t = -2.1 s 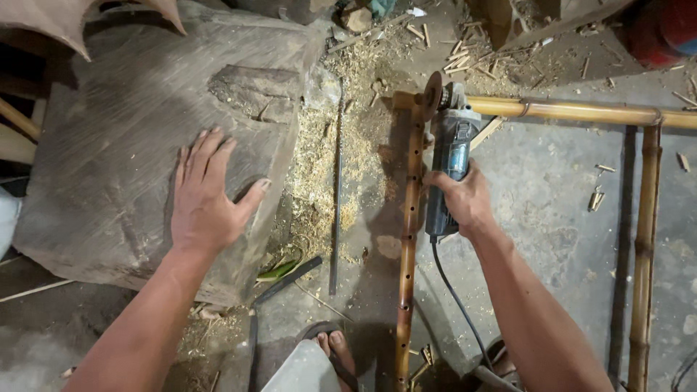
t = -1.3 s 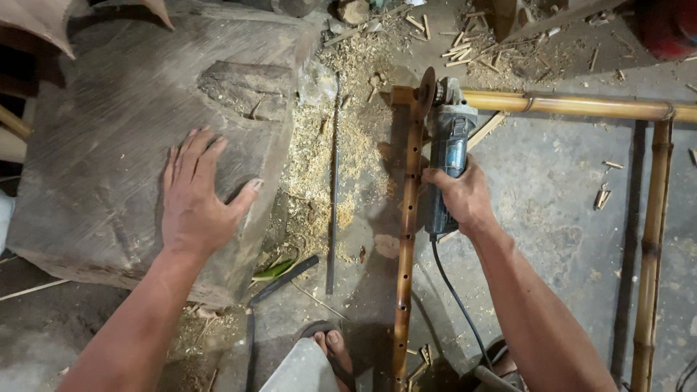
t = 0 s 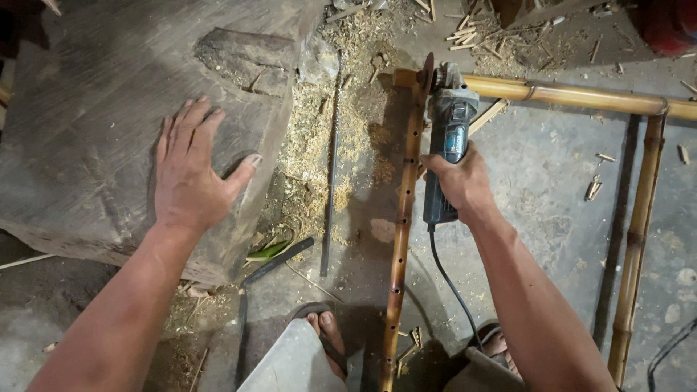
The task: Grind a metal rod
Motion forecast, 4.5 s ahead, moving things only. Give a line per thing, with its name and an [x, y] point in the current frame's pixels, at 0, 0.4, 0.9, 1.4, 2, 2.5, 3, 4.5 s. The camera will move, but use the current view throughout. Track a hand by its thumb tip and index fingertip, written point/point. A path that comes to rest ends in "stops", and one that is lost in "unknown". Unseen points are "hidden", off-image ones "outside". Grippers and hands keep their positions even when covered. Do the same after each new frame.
blue angle grinder: [448, 142] [447, 145] [445, 153] [443, 163] [442, 175] [442, 184] [440, 192] [439, 218]
right hand: [422, 158]/[442, 156] [419, 163]/[441, 160] [417, 170]/[437, 167] [422, 179]/[436, 172] [420, 192]/[434, 182] [421, 199]/[436, 191] [418, 208]/[438, 199] [417, 236]/[433, 223]

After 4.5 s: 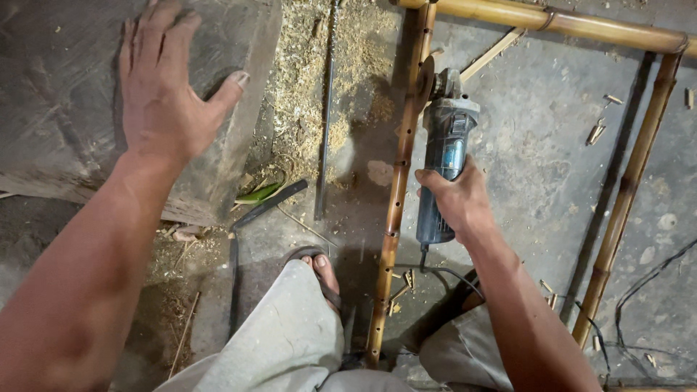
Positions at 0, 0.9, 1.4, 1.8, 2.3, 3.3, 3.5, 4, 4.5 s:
blue angle grinder: [445, 155] [444, 157] [441, 169] [440, 181] [436, 192] [436, 207] [435, 209] [432, 212] [460, 80]
left hand: [237, 76]/[199, 25] [368, 296]/[387, 275] [366, 294]/[386, 274] [368, 293]/[386, 273] stops
right hand: [421, 173]/[438, 161] [413, 176]/[435, 172] [421, 193]/[440, 188] [418, 203]/[440, 199] [416, 212]/[437, 206] [420, 228]/[440, 219] [409, 228]/[432, 219] [406, 230]/[429, 223] [433, 98]/[447, 88]

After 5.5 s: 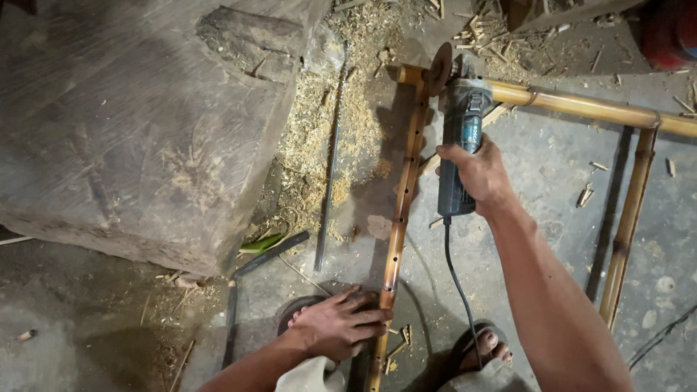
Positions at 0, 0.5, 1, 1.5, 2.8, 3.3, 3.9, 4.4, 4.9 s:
blue angle grinder: [461, 133] [458, 134] [457, 135] [452, 144] [448, 173] [447, 181] [445, 174] [442, 191] [440, 204]
right hand: [441, 148]/[451, 141] [437, 147]/[450, 140] [436, 148]/[447, 145] [432, 158]/[442, 154] [426, 190]/[441, 180] [425, 198]/[442, 188] [425, 190]/[437, 183] [421, 207]/[437, 194] [410, 221]/[435, 215]

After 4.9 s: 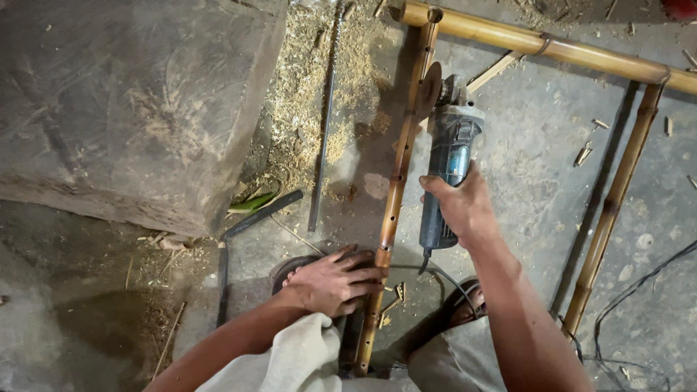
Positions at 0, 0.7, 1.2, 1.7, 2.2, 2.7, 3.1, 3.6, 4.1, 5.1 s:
blue angle grinder: [448, 159] [444, 174] [441, 186] [438, 200] [435, 210] [432, 223] [431, 233] [462, 107] [472, 83] [474, 82]
right hand: [416, 177]/[441, 172] [424, 190]/[446, 186] [423, 203]/[445, 199] [414, 218]/[438, 213] [410, 228]/[432, 223] [411, 240]/[432, 231] [410, 251]/[431, 243] [439, 126]/[446, 119] [451, 96]/[456, 100] [453, 95]/[460, 100]

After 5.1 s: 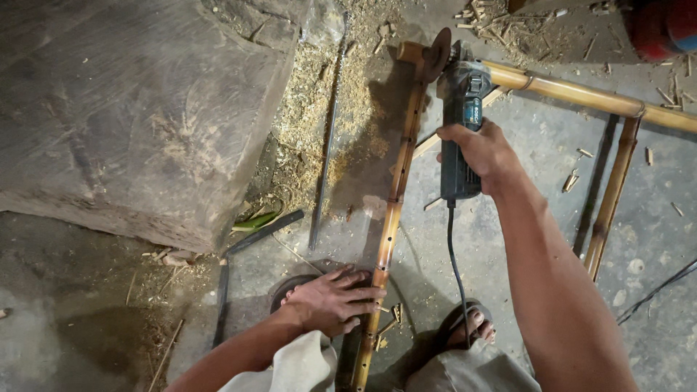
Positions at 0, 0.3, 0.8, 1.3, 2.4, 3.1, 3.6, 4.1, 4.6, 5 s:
blue angle grinder: [463, 118] [463, 121] [462, 122] [460, 134] [456, 142] [451, 152] [454, 171] [450, 174] [449, 180] [446, 199]
right hand: [444, 129]/[451, 132] [444, 132]/[449, 136] [443, 132]/[450, 136] [444, 145]/[451, 147] [438, 151]/[442, 157] [433, 161]/[441, 162] [434, 182]/[442, 181] [425, 187]/[441, 186] [421, 192]/[436, 192] [421, 212]/[438, 209]

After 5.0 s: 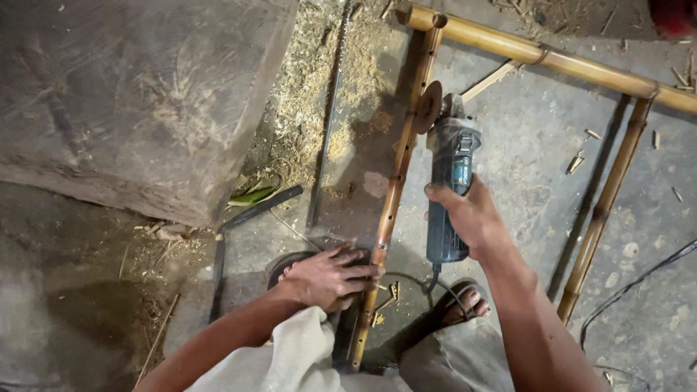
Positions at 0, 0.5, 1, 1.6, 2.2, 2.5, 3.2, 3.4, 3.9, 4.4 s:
blue angle grinder: [451, 175] [449, 178] [446, 189] [441, 205] [439, 218] [437, 223] [486, 101] [484, 84] [477, 85] [475, 86]
right hand: [424, 189]/[441, 186] [422, 192]/[439, 189] [416, 202]/[434, 200] [418, 217]/[433, 214] [415, 228]/[433, 224] [407, 237]/[423, 233] [467, 114]/[472, 116] [464, 97]/[469, 97] [456, 100]/[464, 101] [456, 99]/[464, 100]

